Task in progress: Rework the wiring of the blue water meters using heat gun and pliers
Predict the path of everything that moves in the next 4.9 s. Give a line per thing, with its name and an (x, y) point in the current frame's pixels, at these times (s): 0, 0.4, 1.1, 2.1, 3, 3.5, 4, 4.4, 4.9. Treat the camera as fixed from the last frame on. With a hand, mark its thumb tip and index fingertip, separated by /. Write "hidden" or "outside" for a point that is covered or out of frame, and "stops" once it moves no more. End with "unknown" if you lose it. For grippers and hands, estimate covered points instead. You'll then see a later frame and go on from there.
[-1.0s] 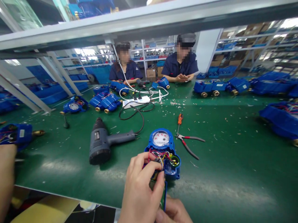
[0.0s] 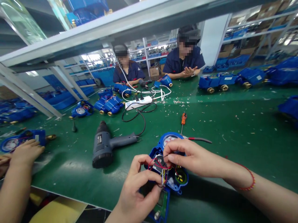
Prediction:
left hand: (154, 179)/(162, 185) (154, 184)/(162, 183) (158, 162)/(161, 162) (154, 157)/(145, 158) (163, 187)/(160, 177) (143, 165)/(144, 173) (159, 189)/(159, 182) (162, 176)/(161, 181) (144, 182)/(135, 170)
right hand: (166, 158)/(169, 164) (164, 160)/(167, 165) (164, 157)/(167, 161) (162, 162)/(157, 166) (171, 170)/(171, 170) (173, 172)/(179, 171) (168, 173)/(170, 170) (168, 169)/(174, 171) (169, 168)/(169, 169)

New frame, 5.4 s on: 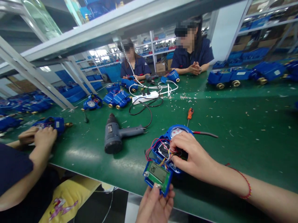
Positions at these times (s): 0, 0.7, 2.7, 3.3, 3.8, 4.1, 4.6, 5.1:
blue water meter: (173, 149) (173, 149) (153, 160) (151, 157) (149, 157) (148, 157) (149, 158) (151, 158)
LCD circuit board in blue tray: (157, 175) (150, 138) hidden (145, 195) (147, 193) (147, 193) (147, 193) (156, 192)
left hand: (153, 180)/(158, 179) (146, 138)/(149, 132) unknown
right hand: (175, 154)/(175, 156) (172, 151)/(171, 149) (165, 170)/(157, 161) (154, 179)/(153, 176) (156, 166)/(150, 168) (153, 166)/(152, 172) (151, 163)/(153, 170) (153, 159)/(155, 168)

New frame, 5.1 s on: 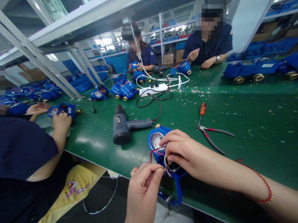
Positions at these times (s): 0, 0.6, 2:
left hand: (162, 169)/(167, 173) (156, 165)/(159, 166) (148, 156)/(149, 169)
right hand: (167, 154)/(168, 163) (168, 162)/(166, 169) (171, 160)/(173, 171)

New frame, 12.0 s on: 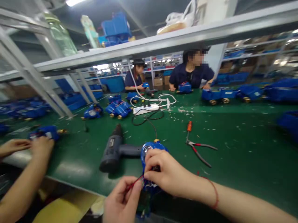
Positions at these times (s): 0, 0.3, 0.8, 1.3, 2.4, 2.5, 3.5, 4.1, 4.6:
left hand: (133, 188)/(131, 186) (144, 180)/(141, 190) (137, 179)/(135, 191) (144, 181)/(141, 189) (148, 177)/(150, 188) (147, 175)/(149, 186) (148, 173)/(149, 177) (149, 174)/(149, 180) (142, 178)/(143, 187)
right hand: (142, 175)/(145, 181) (147, 174)/(149, 180) (145, 175)/(149, 182) (145, 173)/(148, 182) (151, 184)/(153, 190) (152, 178)/(155, 190) (152, 167)/(153, 176) (153, 168)/(152, 178) (153, 171)/(154, 179)

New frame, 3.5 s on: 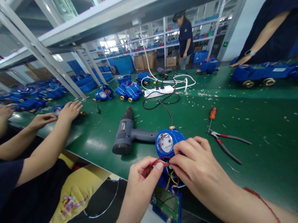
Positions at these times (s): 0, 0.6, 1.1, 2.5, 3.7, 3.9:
left hand: (166, 164)/(168, 167) (167, 165)/(168, 171) (157, 166)/(159, 176) (156, 167)/(157, 172) (155, 168)/(159, 176) (154, 169)/(159, 177)
right hand: (172, 158)/(173, 167) (173, 160)/(171, 169) (173, 162)/(173, 171) (174, 163)/(176, 173) (158, 167)/(159, 174) (158, 168)/(160, 176)

